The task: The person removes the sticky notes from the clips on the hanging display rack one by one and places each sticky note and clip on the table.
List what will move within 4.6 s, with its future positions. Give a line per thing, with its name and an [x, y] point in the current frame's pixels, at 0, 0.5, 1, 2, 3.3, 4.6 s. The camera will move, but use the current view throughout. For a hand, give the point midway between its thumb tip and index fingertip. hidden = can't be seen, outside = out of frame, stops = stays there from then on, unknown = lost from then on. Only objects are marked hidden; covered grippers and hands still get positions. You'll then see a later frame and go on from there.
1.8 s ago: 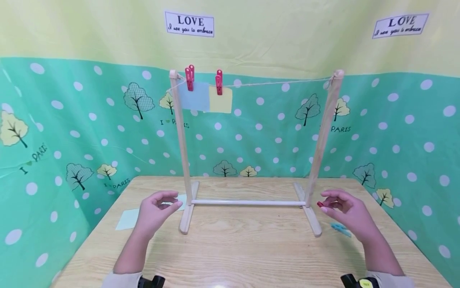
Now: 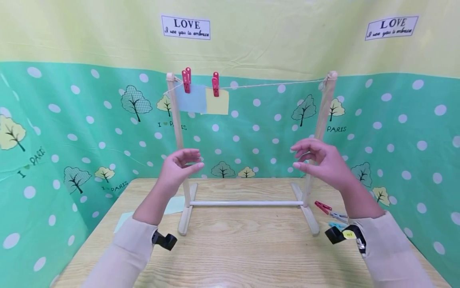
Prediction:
left hand: [198, 159] [202, 149] [208, 137] [210, 115] [212, 115] [214, 121]
right hand: [292, 159] [279, 141] [265, 122] [230, 86] [209, 82] [221, 77]

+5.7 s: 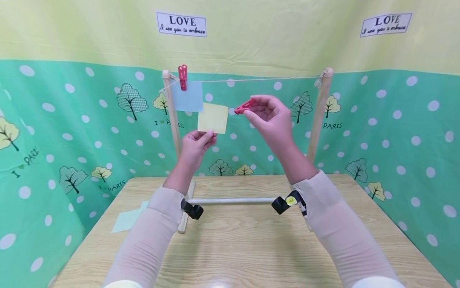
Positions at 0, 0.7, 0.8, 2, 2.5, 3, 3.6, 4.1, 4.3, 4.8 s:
yellow sticky note: [213, 118] [213, 124] [213, 126] [197, 146] [188, 159] [178, 168] [170, 180] [168, 192] [170, 194] [163, 209]
red clothespin: [244, 106] [258, 124] [260, 127] [283, 150] [296, 162] [307, 170] [315, 182] [322, 191] [326, 196] [335, 204]
left hand: [210, 131] [209, 138] [209, 139] [191, 160] [181, 174] [169, 179] [156, 189] [153, 198] [151, 202] [144, 211]
right hand: [245, 104] [261, 123] [264, 126] [289, 151] [301, 162] [312, 170] [319, 182] [326, 195] [331, 199] [341, 206]

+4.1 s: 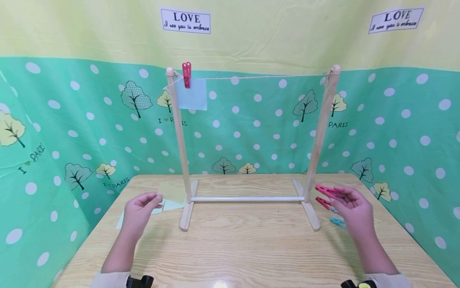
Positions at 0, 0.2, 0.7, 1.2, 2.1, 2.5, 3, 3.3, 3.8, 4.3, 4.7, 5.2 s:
yellow sticky note: [171, 190] [173, 192] [166, 207] [163, 210] [165, 215] [167, 219] stops
red clothespin: [327, 191] [331, 196] [340, 204] [354, 207] [358, 222] [357, 224] stops
left hand: [157, 196] [155, 200] [148, 209] [145, 215] [146, 224] [147, 225] [151, 223] [152, 224] [152, 218] [154, 211] [158, 206] [163, 202]
right hand: [331, 195] [336, 199] [347, 207] [357, 213] [366, 226] [365, 226] [364, 227] [364, 227] [365, 223] [359, 216] [351, 208] [341, 205]

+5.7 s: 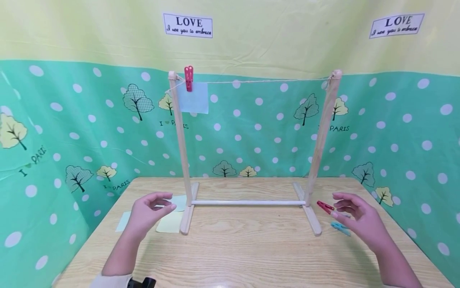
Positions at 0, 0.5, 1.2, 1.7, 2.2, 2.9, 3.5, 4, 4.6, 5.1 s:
left hand: [169, 202] [174, 196] [182, 182] [183, 169] [185, 159] [190, 145] [194, 135] [200, 127] [198, 111] [194, 108]
right hand: [333, 206] [325, 200] [318, 187] [307, 177] [295, 162] [282, 140] [264, 128] [244, 111] [214, 93] [200, 75]

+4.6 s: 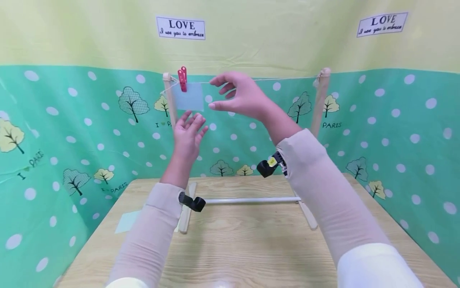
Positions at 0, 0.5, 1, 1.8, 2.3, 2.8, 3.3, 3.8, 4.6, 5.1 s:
blue sticky note: [189, 97] [189, 97] [188, 99] [189, 101] [189, 100] [190, 101] [192, 104] [192, 104] [192, 112] [190, 122]
red clothespin: [183, 79] [183, 79] [183, 79] [186, 79] [190, 82] [197, 76] [206, 74] [213, 85] [230, 108] [243, 119]
left hand: [192, 111] [188, 109] [189, 109] [191, 110] [190, 111] [191, 113] [192, 114] [194, 115] [194, 124] [192, 133]
right hand: [208, 93] [193, 76] [183, 72] [175, 77] [184, 75] [195, 66] [202, 69] [210, 82] [227, 106] [240, 117]

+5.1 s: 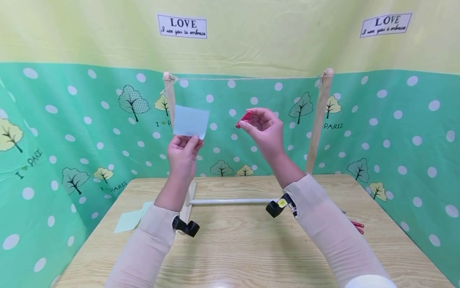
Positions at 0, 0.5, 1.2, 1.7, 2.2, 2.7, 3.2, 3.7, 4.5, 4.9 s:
blue sticky note: [190, 122] [187, 131] [187, 143] [184, 153] [180, 162] [176, 173] [168, 180] [159, 188] [150, 201] [146, 204]
red clothespin: [244, 119] [257, 129] [265, 147] [273, 157] [283, 166] [290, 177] [300, 185] [309, 193] [322, 202] [325, 204]
left hand: [192, 133] [188, 141] [183, 153] [179, 162] [169, 167] [163, 178] [155, 186] [144, 197] [132, 208] [127, 212]
right hand: [241, 117] [255, 128] [264, 144] [274, 155] [285, 165] [291, 177] [303, 185] [311, 194] [326, 205] [333, 210]

